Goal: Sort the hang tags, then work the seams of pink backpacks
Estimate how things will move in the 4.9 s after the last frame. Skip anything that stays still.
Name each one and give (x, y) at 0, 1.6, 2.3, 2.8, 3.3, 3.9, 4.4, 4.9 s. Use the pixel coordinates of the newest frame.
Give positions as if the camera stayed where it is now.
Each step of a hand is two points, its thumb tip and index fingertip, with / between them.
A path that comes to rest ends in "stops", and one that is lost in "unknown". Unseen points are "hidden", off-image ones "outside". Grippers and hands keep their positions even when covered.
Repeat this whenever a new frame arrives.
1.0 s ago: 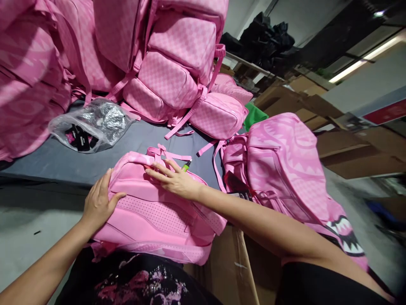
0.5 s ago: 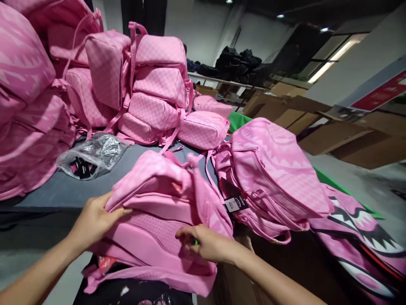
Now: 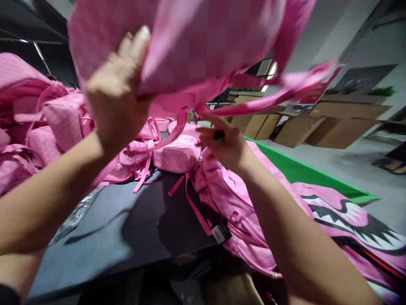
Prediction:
pink checkered backpack: (187, 47) hidden (176, 149) stops
pink shark-pattern backpack: (244, 182) (185, 214) (117, 262) (103, 269) (106, 256) (100, 254) (102, 255) (97, 257)
green lighter: (219, 136) outside outside (148, 248) (160, 246) (152, 242) (141, 235) (142, 221)
left hand: (138, 80)/(130, 41) (114, 218)/(126, 215) (67, 251)/(60, 249) (70, 247)/(27, 237) (150, 237)/(143, 230) (137, 243)/(133, 226) (135, 241)/(131, 229) (134, 240)/(130, 230)
right hand: (202, 138)/(196, 118) (247, 267)/(259, 256) outside/(113, 276) (143, 251)/(150, 238) (153, 251)/(159, 237) (148, 238)/(142, 231) (141, 231)/(139, 232) (136, 231)/(141, 230)

